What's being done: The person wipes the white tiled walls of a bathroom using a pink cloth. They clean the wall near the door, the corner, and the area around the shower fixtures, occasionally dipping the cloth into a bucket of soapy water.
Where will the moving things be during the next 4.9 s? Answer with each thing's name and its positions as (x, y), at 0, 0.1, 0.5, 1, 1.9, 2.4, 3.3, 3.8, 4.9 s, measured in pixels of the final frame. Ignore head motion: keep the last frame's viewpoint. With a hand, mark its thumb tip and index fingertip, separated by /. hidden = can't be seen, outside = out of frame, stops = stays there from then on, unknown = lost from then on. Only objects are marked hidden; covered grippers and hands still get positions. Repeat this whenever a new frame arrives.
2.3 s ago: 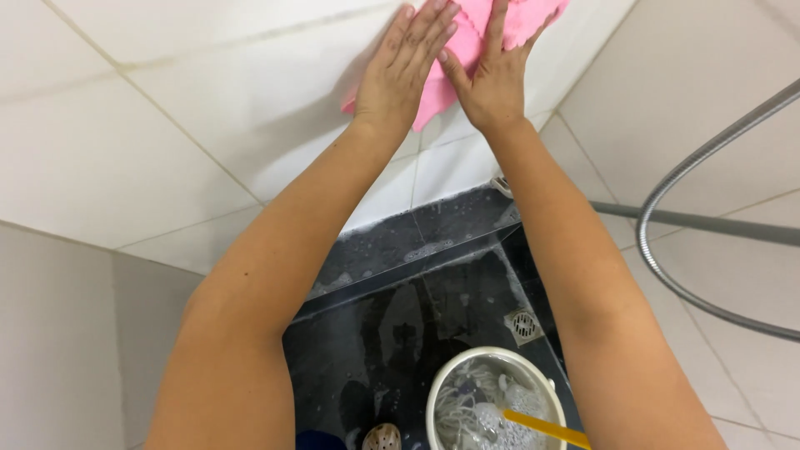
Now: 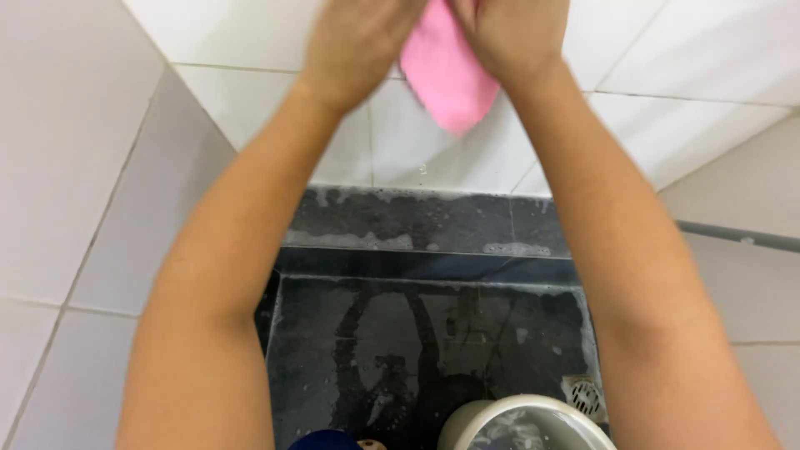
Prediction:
pink cloth: (445, 63) (423, 72) (353, 138) (266, 109) (351, 188) (541, 152) (473, 228) (308, 255) (508, 266)
left hand: (398, 26)/outside (385, 55)/(418, 17) (338, 168)/(325, 138) (261, 64)/(224, 51) (369, 203)/(354, 180) (524, 162)/(538, 135) (473, 239)/(493, 227) (288, 258)/(300, 222) (563, 295)/(529, 245)

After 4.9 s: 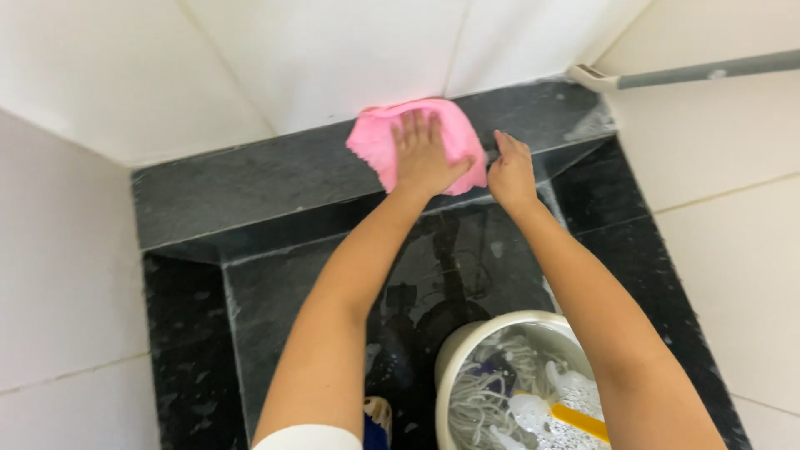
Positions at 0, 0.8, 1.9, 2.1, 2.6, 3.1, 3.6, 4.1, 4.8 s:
pink cloth: (412, 144) (592, 174) hidden hidden hidden hidden hidden hidden hidden
left hand: (476, 159)/(431, 112) (590, 167)/(624, 139) unknown
right hand: (503, 157)/(496, 130) (633, 140)/(592, 142) unknown

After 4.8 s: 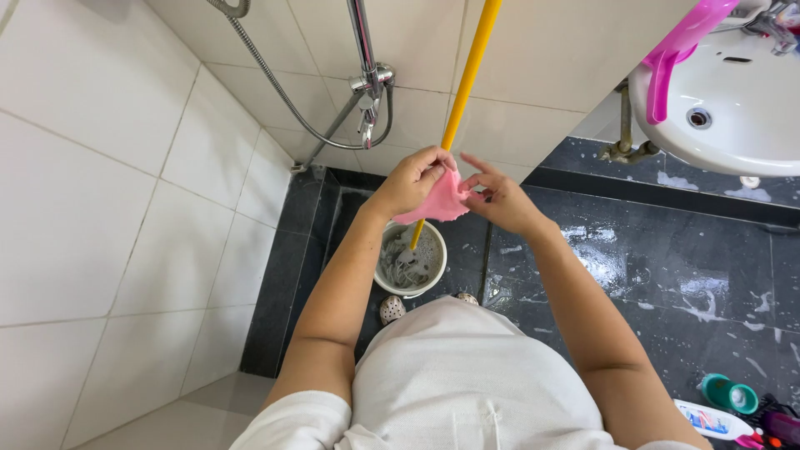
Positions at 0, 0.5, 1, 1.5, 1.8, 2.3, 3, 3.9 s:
pink cloth: (439, 199) (444, 173) (575, 58) outside outside (715, 32) (663, 67) outside
left hand: (443, 168)/(451, 167) (442, 134)/(450, 133) outside outside outside (648, 37)/(638, 28) (660, 16)/(677, 14) outside
right hand: (464, 201)/(464, 195) (468, 183)/(469, 177) (633, 10)/outside outside outside outside (678, 74)/(695, 45) outside

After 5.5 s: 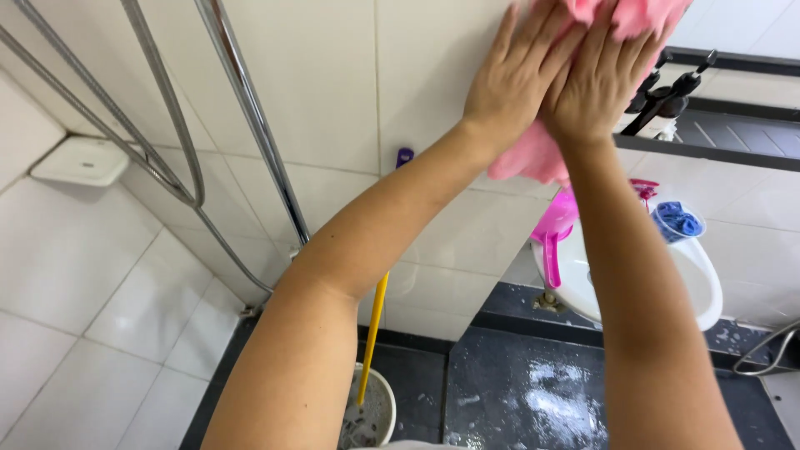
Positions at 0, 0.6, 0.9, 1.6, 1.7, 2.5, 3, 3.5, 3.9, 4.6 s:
pink cloth: (569, 81) (480, 117) (448, 151) (394, 207) (405, 204) (406, 209) (202, 372) (92, 429) outside (69, 386)
mop with yellow handle and purple grip: (380, 294) (385, 285) (357, 303) (333, 313) (339, 313) (300, 342) (190, 366) (99, 403) (25, 428) (66, 387)
left hand: (546, 73)/(572, 22) (403, 212)/(388, 192) (364, 230)/(356, 217) (330, 246)/(315, 226) (336, 245)/(321, 226) (277, 269)/(267, 252) (118, 327)/(95, 317) outside outside outside
right hand: (565, 55)/(607, 10) (459, 93)/(515, 53) unknown

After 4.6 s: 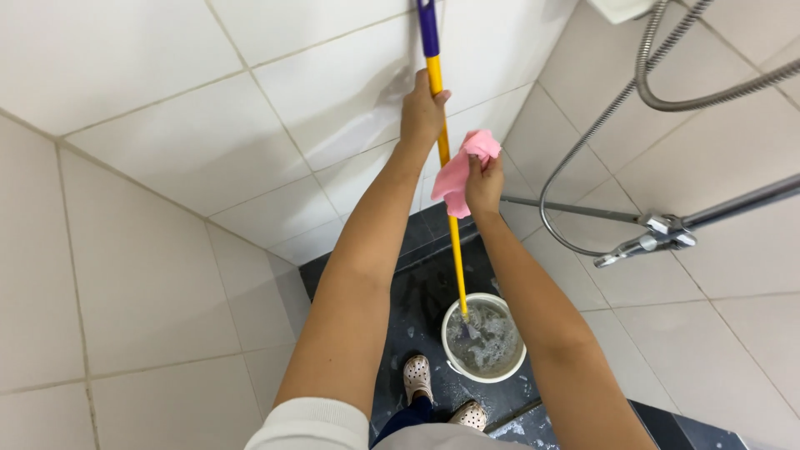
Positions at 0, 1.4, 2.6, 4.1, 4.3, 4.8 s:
pink cloth: (464, 170) outside outside outside outside outside
mop with yellow handle and purple grip: (446, 162) (638, 268) stops
left hand: (448, 90)/(432, 73) outside outside outside outside outside
right hand: (474, 152)/(480, 142) outside outside outside outside outside

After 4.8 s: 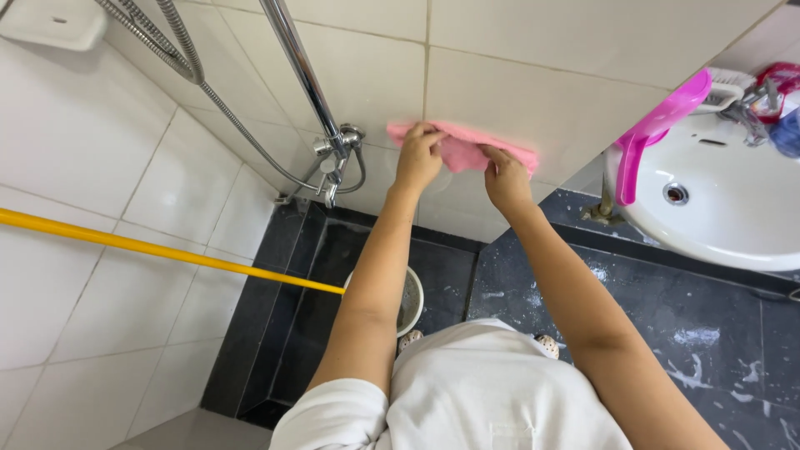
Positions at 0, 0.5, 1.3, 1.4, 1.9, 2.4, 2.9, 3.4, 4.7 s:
pink cloth: (464, 146) (505, 125) (641, 111) (649, 107) (585, 116) (531, 152) (492, 96) (401, 27) (475, 29)
left hand: (438, 140)/(448, 130) (482, 145)/(487, 99) (555, 120)/(566, 106) (560, 108)/(575, 86) (547, 116)/(526, 86) (508, 156)/(480, 132) (477, 105)/(454, 65) (394, 31)/outside (450, 38)/outside
right hand: (493, 161)/(481, 142) (526, 151)/(536, 121) (658, 134)/(674, 106) (663, 130)/(679, 99) (618, 137)/(617, 120) (569, 169)/(561, 151) (539, 138)/(528, 96) (461, 70)/(442, 23) (498, 24)/outside

